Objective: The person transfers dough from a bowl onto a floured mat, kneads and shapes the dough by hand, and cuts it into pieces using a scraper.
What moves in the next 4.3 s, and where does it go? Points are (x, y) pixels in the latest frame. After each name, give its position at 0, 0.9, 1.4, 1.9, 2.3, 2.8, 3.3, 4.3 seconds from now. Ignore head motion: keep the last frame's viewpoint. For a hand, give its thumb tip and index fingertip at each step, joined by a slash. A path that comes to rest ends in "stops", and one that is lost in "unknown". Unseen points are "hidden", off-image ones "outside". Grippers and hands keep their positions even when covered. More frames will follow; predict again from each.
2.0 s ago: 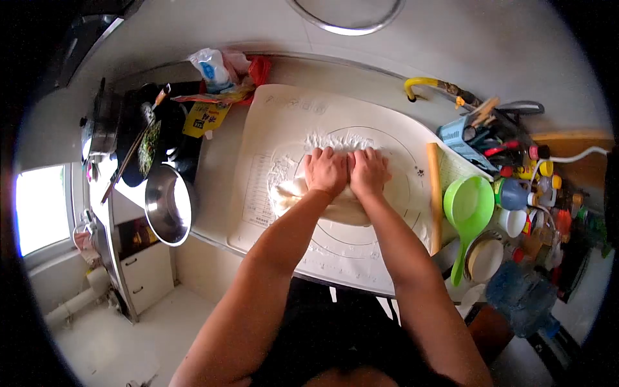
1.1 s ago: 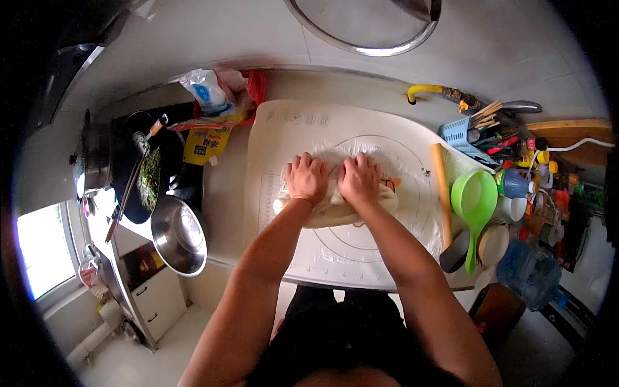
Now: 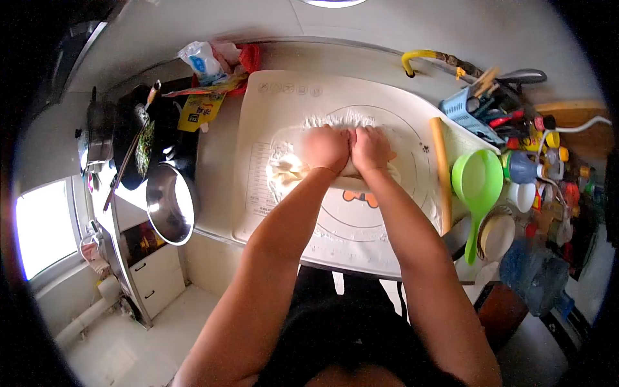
white dough: (339, 168) (320, 168) (326, 170) (372, 215) (371, 215) (330, 220) (323, 202) (350, 223)
left hand: (345, 131)/(338, 137) (304, 135)/(299, 137) (284, 172)/(267, 162) (370, 226)/(372, 204) (389, 217)/(387, 193) (317, 186)/(325, 181) (311, 211)/(307, 209) (355, 217)/(348, 201)
right hand: (353, 133)/(358, 137) (332, 126)/(340, 133) (366, 178)/(383, 172) (384, 217)/(392, 214) (390, 232)/(392, 215) (342, 248)/(349, 225) (326, 199)/(335, 187) (360, 201)/(360, 199)

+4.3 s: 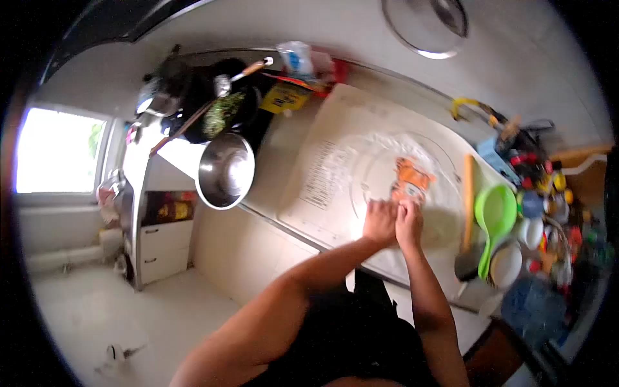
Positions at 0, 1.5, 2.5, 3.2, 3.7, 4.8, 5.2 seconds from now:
white dough: (391, 224) (392, 213) (394, 225) (395, 207) (378, 212) (388, 221) (399, 206)
left hand: (395, 221)/(392, 207) (396, 194)/(392, 188) (404, 219)/(404, 211) (423, 178)/(416, 171) (388, 206)/(388, 199) (400, 204)/(397, 199) (420, 168)/(413, 169)
right hand: (404, 205)/(404, 205) (402, 191)/(404, 187) (401, 224)/(406, 213) (414, 183)/(419, 180) (389, 208)/(397, 199) (402, 206)/(406, 203) (422, 175)/(424, 175)

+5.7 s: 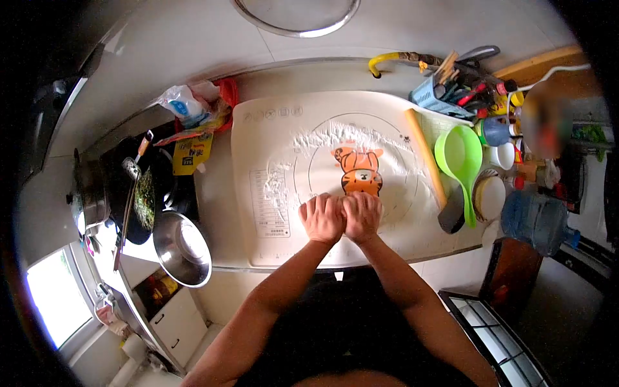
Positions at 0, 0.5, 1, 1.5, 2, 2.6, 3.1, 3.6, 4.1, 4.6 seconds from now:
white dough: (341, 218) (344, 177) (350, 213) (351, 171) (348, 198) (329, 237) (323, 219) (317, 221) (312, 212) (318, 220)
left hand: (341, 207)/(336, 198) (339, 137)/(334, 142) (354, 205)/(350, 195) (345, 126)/(339, 131) (299, 196)/(304, 197) (320, 227)/(316, 227) (322, 197)/(318, 193) (309, 198)/(302, 202) (301, 186)/(297, 182) (309, 183)/(308, 188)
right hand: (342, 208)/(346, 200) (349, 141)/(352, 140) (356, 205)/(359, 198) (353, 127)/(358, 130) (357, 197)/(371, 193) (328, 222)/(337, 224) (326, 191)/(329, 188) (313, 201)/(320, 199) (313, 189)/(314, 182) (322, 189)/(327, 192)

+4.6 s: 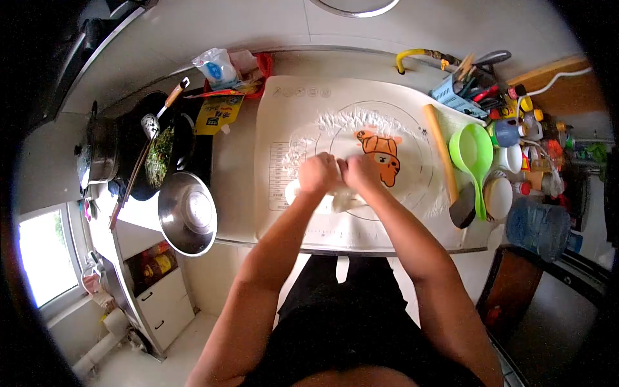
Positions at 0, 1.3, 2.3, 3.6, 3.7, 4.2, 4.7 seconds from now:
white dough: (336, 195) (332, 202) (334, 197) (326, 207) (326, 203) (321, 208) (316, 196)
left hand: (332, 157)/(329, 163) (324, 199)/(320, 192) (351, 185)/(347, 178) (311, 183)/(304, 172) (311, 172)/(304, 161) (307, 198)/(303, 196) (295, 161)/(293, 164)
right hand: (343, 164)/(347, 168) (338, 202)/(342, 194) (359, 185)/(363, 180) (323, 173)/(326, 171) (321, 164)/(325, 165) (317, 199)/(321, 194) (314, 172)/(317, 166)

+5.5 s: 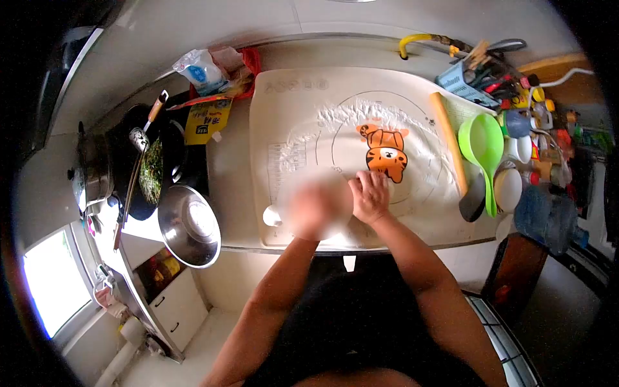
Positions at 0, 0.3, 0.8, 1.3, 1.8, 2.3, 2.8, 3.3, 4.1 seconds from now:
white dough: (331, 208) (327, 183) (323, 167) (323, 167) (323, 167) (322, 174) (376, 189) (384, 190) (354, 183)
left hand: (329, 193)/(323, 188) (320, 145)/(314, 148) (267, 201)/(262, 201) (258, 244)/(252, 241) (253, 242)/(249, 240) (276, 197)/(259, 186) (365, 211)/(358, 196) (398, 179)/(391, 172) (317, 195)/(318, 193)
right hand: (349, 190)/(355, 184) (343, 144)/(350, 146) (363, 219)/(368, 213) (363, 248)/(364, 246) (361, 250)/(359, 249) (384, 166)/(399, 158) (408, 194)/(415, 186) (409, 193)/(418, 183) (359, 185)/(360, 181)

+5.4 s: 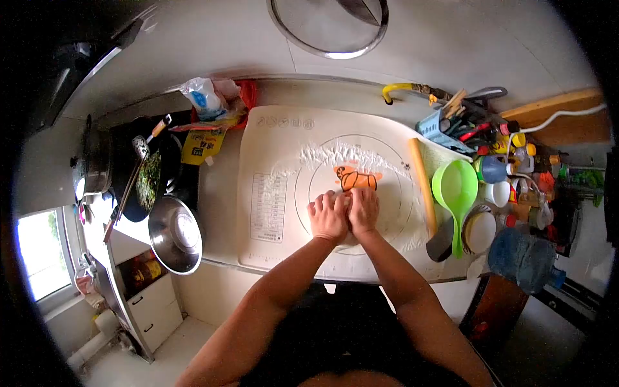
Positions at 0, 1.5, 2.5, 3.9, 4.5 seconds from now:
white dough: (343, 222) (346, 194) (353, 197) (350, 184) (330, 196)
left hand: (344, 207)/(340, 193) (344, 161)/(336, 151) (354, 169)/(347, 164) (351, 152)/(343, 151) (307, 182)/(310, 181)
right hand: (351, 196)/(353, 191) (351, 163)/(357, 154) (363, 169)/(364, 162) (355, 156)/(358, 150) (334, 180)/(336, 176)

